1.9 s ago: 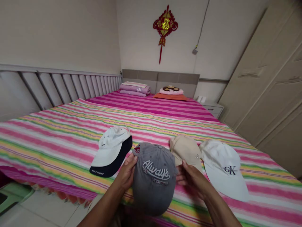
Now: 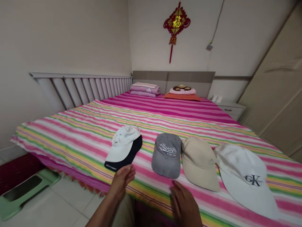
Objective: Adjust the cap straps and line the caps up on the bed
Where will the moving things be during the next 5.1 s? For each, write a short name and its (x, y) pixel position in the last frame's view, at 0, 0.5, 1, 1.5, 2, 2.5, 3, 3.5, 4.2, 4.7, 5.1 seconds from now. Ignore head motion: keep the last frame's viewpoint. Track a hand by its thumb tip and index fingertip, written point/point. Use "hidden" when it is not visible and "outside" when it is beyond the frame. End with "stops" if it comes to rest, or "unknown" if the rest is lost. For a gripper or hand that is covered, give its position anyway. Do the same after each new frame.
dark navy cap: (130, 154) (130, 155) (123, 144) (150, 156) (181, 198) (189, 211) (196, 220) outside outside outside outside
pale white cap with small dark logo: (123, 141) (123, 141) (115, 137) (116, 140) stops
left hand: (132, 167)/(132, 166) (118, 167)/(116, 168) (112, 160)/(112, 158) (141, 189)/(140, 178) (148, 197)/(154, 194) (155, 176)/(157, 170) (158, 180)/(160, 175) (166, 191)/(169, 183) (179, 202)/(180, 195) (190, 220)/(189, 210) outside/(194, 212)
right hand: (173, 196)/(171, 188) (179, 209)/(175, 205) (179, 210)/(174, 207) (184, 204)/(173, 193) (202, 207)/(194, 185) (216, 213)/(208, 204) outside/(220, 207) outside/(226, 219) outside outside outside

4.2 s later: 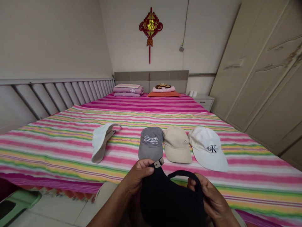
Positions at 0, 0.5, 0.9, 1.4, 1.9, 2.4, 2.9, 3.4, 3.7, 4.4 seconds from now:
dark navy cap: (171, 201) (172, 214) (174, 223) (173, 214) (173, 216) (171, 214) (171, 216) (171, 218) stops
left hand: (155, 170)/(156, 167) (161, 179)/(162, 174) (163, 186)/(165, 175) (170, 181)/(169, 179) (172, 192)/(171, 181) (163, 176)/(163, 174) (163, 176)/(163, 174) (163, 177)/(163, 175) (163, 178)/(163, 175) (165, 183)/(165, 178)
right hand: (202, 187)/(194, 185) (204, 203)/(199, 199) (194, 195)/(188, 197) (183, 181)/(182, 185) (173, 178)/(178, 186) (179, 176)/(180, 186) (180, 182)/(184, 191) (180, 183)/(184, 192) (179, 183)/(182, 191) (176, 181)/(180, 194)

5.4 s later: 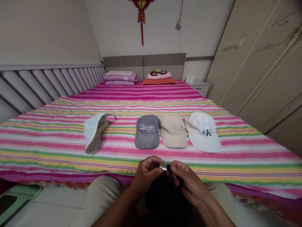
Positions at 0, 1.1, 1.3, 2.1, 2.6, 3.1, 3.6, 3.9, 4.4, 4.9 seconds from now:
dark navy cap: (167, 200) (167, 192) (168, 193) (167, 196) (168, 198) stops
right hand: (170, 165)/(173, 173) (171, 160)/(174, 169) (170, 161)/(173, 170) (171, 162)/(176, 173) (170, 163)/(174, 174) (170, 165)/(172, 171) (169, 169)/(174, 167) (171, 168)/(174, 166) (170, 161)/(168, 170) (167, 166)/(170, 174)

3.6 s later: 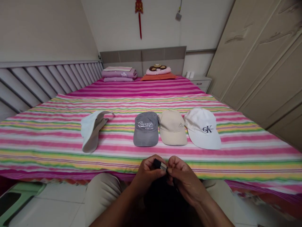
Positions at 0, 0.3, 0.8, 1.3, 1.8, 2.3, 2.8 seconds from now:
left hand: (166, 172)/(165, 164) (163, 168)/(165, 164) (159, 167)/(159, 161) (161, 168)/(160, 162) (159, 166)/(158, 161) (158, 167)/(159, 162) (160, 172)/(162, 173)
right hand: (167, 169)/(172, 166) (169, 168)/(172, 165) (168, 160)/(166, 169) (165, 165)/(168, 173) (169, 159)/(166, 170) (171, 159)/(176, 173) (171, 163)/(177, 176)

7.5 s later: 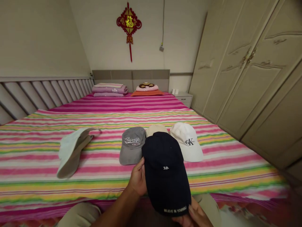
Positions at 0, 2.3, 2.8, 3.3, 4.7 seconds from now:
dark navy cap: (165, 170) (212, 140) stops
pale white cap with small dark logo: (73, 150) (73, 150) (73, 150) (73, 150) (137, 176)
left hand: (147, 157)/(155, 153) (155, 172)/(156, 172) (121, 173)/(122, 171) (59, 180)/(74, 170) (109, 184)/(115, 182)
right hand: (189, 203)/(182, 187) (231, 154)/(229, 156) (162, 194)/(161, 196) (147, 191)/(148, 195) (159, 157)/(151, 157)

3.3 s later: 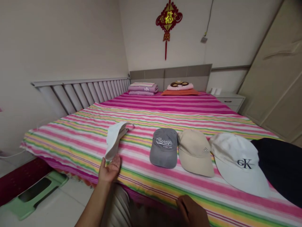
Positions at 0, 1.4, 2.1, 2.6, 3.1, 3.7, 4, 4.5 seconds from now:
pale white cap with small dark logo: (116, 139) (176, 185) (190, 201) (197, 221) outside outside outside outside
left hand: (106, 159)/(115, 154) (145, 180)/(149, 180) unknown
right hand: (178, 200)/(179, 205) (207, 174)/(194, 168) (227, 181)/(210, 174) (232, 209)/(219, 193) (238, 222)/(219, 208) (230, 218)/(220, 204) (196, 194)/(198, 194) (193, 191)/(193, 194)

